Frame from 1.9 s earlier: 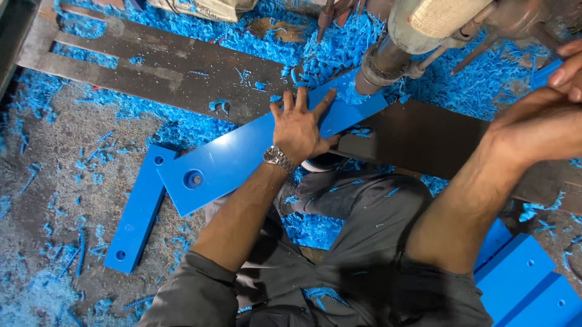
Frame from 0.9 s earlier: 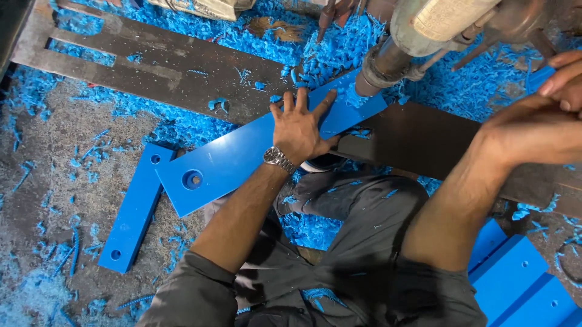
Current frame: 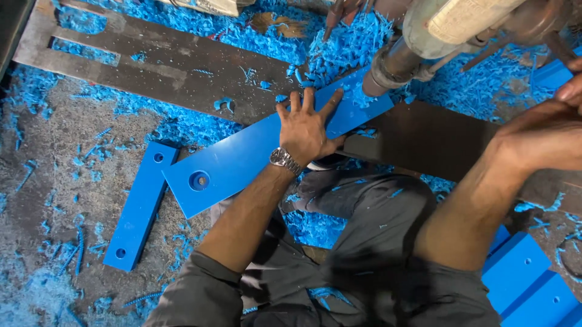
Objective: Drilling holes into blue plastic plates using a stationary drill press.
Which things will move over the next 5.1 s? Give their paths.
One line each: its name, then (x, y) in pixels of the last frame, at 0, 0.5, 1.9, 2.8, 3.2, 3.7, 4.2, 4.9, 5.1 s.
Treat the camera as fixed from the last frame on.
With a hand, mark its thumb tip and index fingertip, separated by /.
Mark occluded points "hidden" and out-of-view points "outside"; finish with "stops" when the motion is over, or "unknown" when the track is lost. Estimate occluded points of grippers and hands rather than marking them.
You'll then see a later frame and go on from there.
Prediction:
blue plastic plate with counterbored holes: (275, 144) (275, 150) (253, 232) (257, 232) stops
drill press feed handle: (561, 50) (482, 113) (463, 113) (463, 113) (463, 113) hidden hidden hidden hidden
left hand: (341, 145)/(341, 92) (343, 148)/(342, 95) (319, 239)/(324, 192) (319, 260)/(341, 220) (322, 260)/(340, 217) (322, 260)/(341, 218) (320, 259)/(339, 217) (319, 260)/(336, 222) (321, 260)/(341, 218)
right hand: outside/(576, 102) outside (355, 188)/(362, 187) (369, 189)/(367, 198) (378, 225)/(381, 214) (350, 221)/(355, 216) (365, 229)/(367, 220) (340, 221)/(353, 216) (357, 240)/(364, 231)

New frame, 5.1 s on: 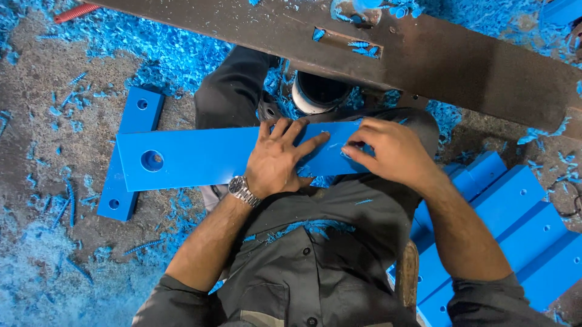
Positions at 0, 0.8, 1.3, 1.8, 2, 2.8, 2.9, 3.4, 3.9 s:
right hand: (344, 153)/(351, 145) (392, 110)/(387, 132) (349, 145)/(353, 139) (348, 145)/(351, 140) (347, 146)/(350, 140) (346, 149)/(352, 147) (350, 148)/(356, 145) (351, 139)/(355, 132) (350, 140)/(353, 133)

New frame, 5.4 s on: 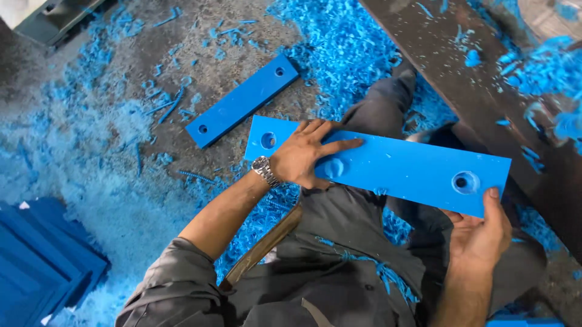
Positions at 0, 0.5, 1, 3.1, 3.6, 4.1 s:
blue plastic plate with counterbored holes: (377, 165) (235, 130) (213, 142) (366, 111) stops
left hand: (325, 189)/(363, 142) (238, 166)/(230, 130) (226, 161)/(217, 134) unknown
right hand: (492, 190)/(476, 175) (347, 151)/(379, 125) (357, 149)/(392, 124) (480, 204)/(476, 203) (544, 193)/(540, 190) outside

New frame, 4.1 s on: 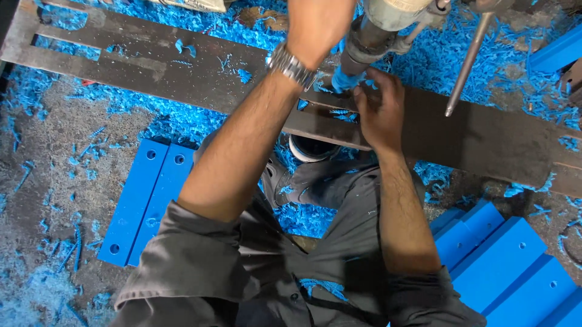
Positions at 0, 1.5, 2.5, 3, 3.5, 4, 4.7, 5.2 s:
clump of blue plastic shavings: (345, 79) (344, 81) (342, 81) (342, 80) (342, 82) (341, 83) (335, 110) hidden
right hand: (357, 91)/(369, 73) (353, 90)/(353, 91) (352, 102)/(355, 108) (357, 83)/(355, 83) (355, 82)/(354, 82) (339, 135)/(346, 140) (349, 105)/(353, 107) (342, 104)/(345, 89)

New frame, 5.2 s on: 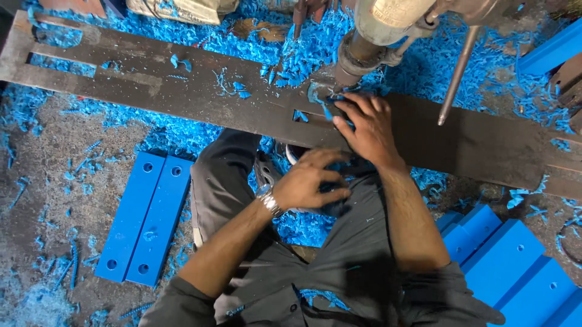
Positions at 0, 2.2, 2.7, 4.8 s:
blue plastic plate with small holes: (534, 295) (534, 295) outside (229, 244)
left hand: (344, 192)/(341, 177) (320, 193)/(324, 189) (393, 288)/(395, 279) (252, 228)/(251, 188)
right hand: (340, 117)/(343, 103) (427, 265)/(456, 270) (462, 315)/outside unknown

